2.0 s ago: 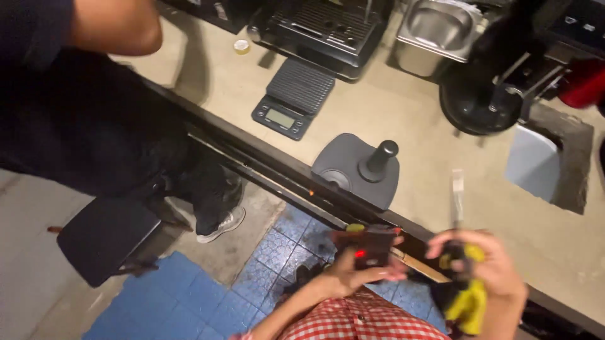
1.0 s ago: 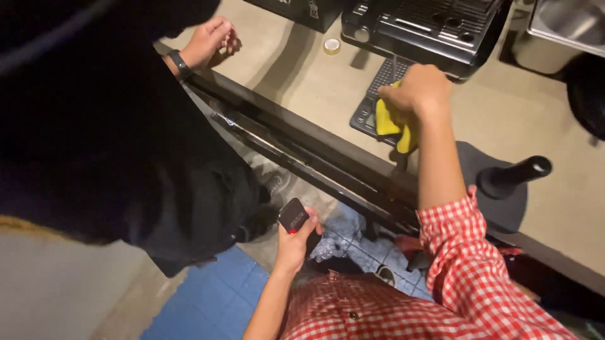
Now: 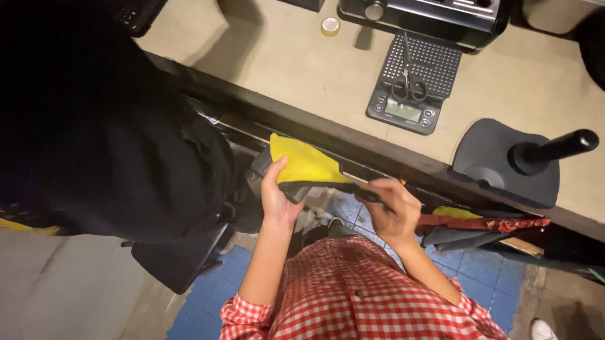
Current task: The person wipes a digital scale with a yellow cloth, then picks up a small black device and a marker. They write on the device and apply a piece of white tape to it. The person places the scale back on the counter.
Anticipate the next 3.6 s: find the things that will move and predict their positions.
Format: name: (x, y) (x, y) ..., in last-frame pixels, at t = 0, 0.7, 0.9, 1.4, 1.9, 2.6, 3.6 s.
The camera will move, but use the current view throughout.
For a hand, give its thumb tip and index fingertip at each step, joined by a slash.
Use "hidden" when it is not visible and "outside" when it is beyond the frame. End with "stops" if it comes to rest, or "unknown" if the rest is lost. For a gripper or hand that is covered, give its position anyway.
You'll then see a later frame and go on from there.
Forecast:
yellow and dark grey cloth: (307, 168) (379, 179) (406, 175) (457, 188) (453, 204) (447, 214) (447, 214)
black pager with red light: (274, 172) (334, 188) (331, 173) (326, 154) (317, 155) (316, 174) (321, 183)
left hand: (286, 158)/(293, 151) (349, 189)/(347, 192) (346, 172)/(345, 177) (343, 156)/(341, 161) (333, 157)/(331, 163) (333, 174)/(332, 180) (341, 180)/(340, 184)
right hand: (359, 193)/(363, 191) (440, 213)/(441, 211) (464, 217)/(454, 219) (524, 222)/(526, 223) (539, 242)/(538, 237) (570, 231)/(576, 239) (550, 223)/(555, 226)

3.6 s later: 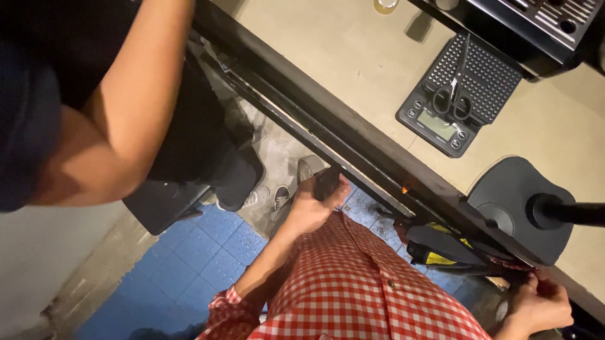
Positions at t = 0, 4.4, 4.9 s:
black pager with red light: (327, 183) (159, 251) (163, 250)
left hand: (349, 186)/(346, 189) (170, 238)/(175, 234) (175, 236)/(178, 232)

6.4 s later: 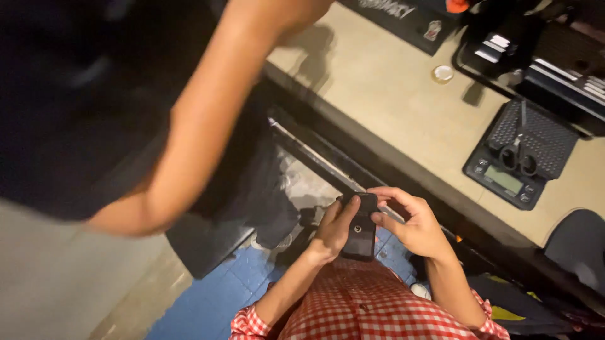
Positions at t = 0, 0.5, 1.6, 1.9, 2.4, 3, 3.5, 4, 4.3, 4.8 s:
black pager with red light: (358, 228) (408, 163) outside outside (293, 1) outside outside outside outside outside
large roll of whitish clear tape: hidden (394, 143) (311, 24) (298, 26) (294, 11) (286, 35) (286, 24) (279, 9) (277, 8) outside
left hand: (374, 197)/(377, 205) (423, 152)/(423, 143) (328, 44)/(330, 30) (313, 47)/(314, 36) (306, 29)/(314, 25) (284, 25)/(298, 36) (290, 13)/(298, 34) (280, 11)/(292, 19) (280, 16)/(291, 20) outside
right hand: (374, 217)/(373, 189) (430, 150)/(437, 133) outside outside outside outside outside outside outside outside

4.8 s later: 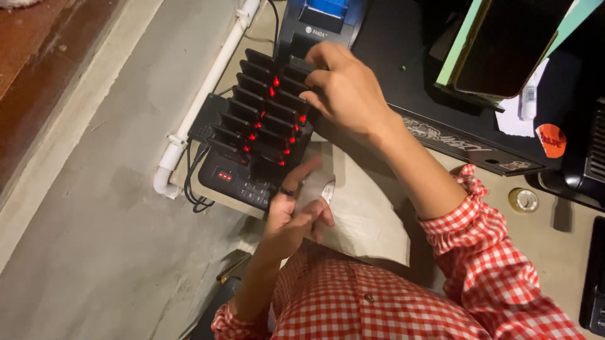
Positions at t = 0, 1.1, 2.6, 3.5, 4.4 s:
black pager with red light: (299, 77) (293, 76) (387, 208) stops
large roll of whitish clear tape: (315, 195) (318, 239) (343, 184) (334, 179) (334, 179)
white permanent marker: (528, 99) (528, 99) (528, 99) (502, 306) (577, 258)
left hand: (321, 202)/(318, 162) (323, 253)/(334, 237) (364, 203)/(373, 179) (437, 282)/(437, 262) (395, 263)/(374, 254)
right hand: (301, 95)/(312, 89) (324, 48)/(305, 46) (571, 189)/(571, 189) (557, 299)/(534, 300) (579, 240)/(546, 236)

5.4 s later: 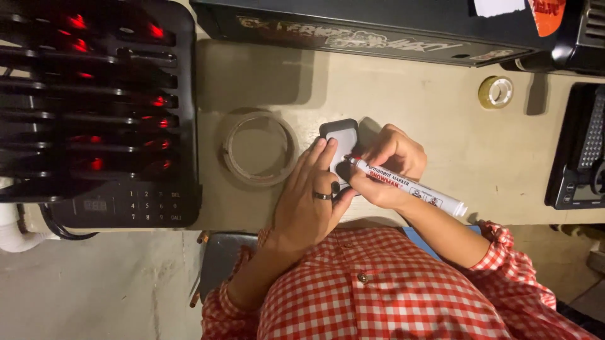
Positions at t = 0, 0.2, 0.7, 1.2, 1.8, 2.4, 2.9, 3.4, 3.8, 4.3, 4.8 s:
white permanent marker: (406, 186) (404, 185) (406, 185) (410, 188) (448, 165) (457, 263) (447, 287) (449, 294) (458, 275) (435, 270) (411, 231)
left hand: (356, 187)/(335, 183) (356, 187)/(336, 182) (356, 187)/(336, 182) (356, 186)/(336, 182) (357, 189)/(335, 185) (340, 283)/(351, 227) (378, 291)/(377, 228) (364, 255)/(369, 231) (369, 221)/(331, 253) (367, 213)/(391, 202) (340, 181)/(328, 187)
right hand: (347, 164)/(372, 166) (347, 164)/(372, 167) (348, 162)/(371, 166) (351, 164)/(374, 170) (397, 145)/(427, 146) (425, 244)/(422, 250) (421, 269)/(417, 269) (411, 295)/(421, 293) (480, 303)/(444, 258) (446, 293)/(433, 283) (429, 253)/(441, 235)

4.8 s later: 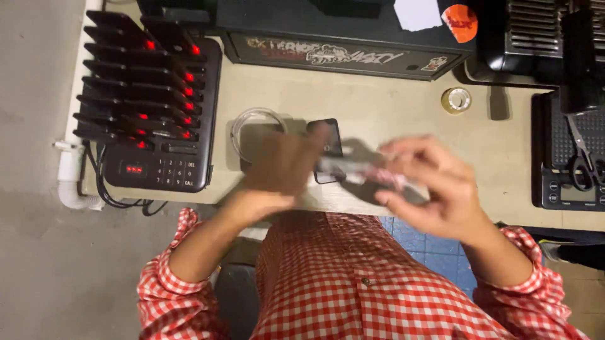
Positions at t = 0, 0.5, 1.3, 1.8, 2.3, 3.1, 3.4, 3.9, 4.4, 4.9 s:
black-handled scissors: (581, 154) (581, 154) (580, 160) (459, 172) (464, 174) stops
large roll of whitish clear tape: (258, 135) (258, 135) (255, 137) (285, 136) (362, 148) (355, 170) (355, 196) (368, 206) (369, 210) (361, 202)
white permanent marker: (364, 172) outside outside stops
left hand: (311, 139)/(304, 146) outside (281, 150)/(255, 169) (272, 158)/(270, 140) (349, 172)/(348, 126) (315, 154)/(329, 153) (339, 187)/(343, 173) (338, 193)/(344, 202) (316, 195)/(338, 193) (328, 181)/(328, 185)
right hand: (379, 190)/(384, 169) (492, 133)/(506, 124) (577, 170)/(584, 166) (476, 198)/(487, 188) (373, 195)/(389, 165) (379, 205)/(374, 208) (370, 211)/(374, 191) (383, 222)/(399, 210) (400, 249)/(413, 212) (394, 223)/(383, 208)

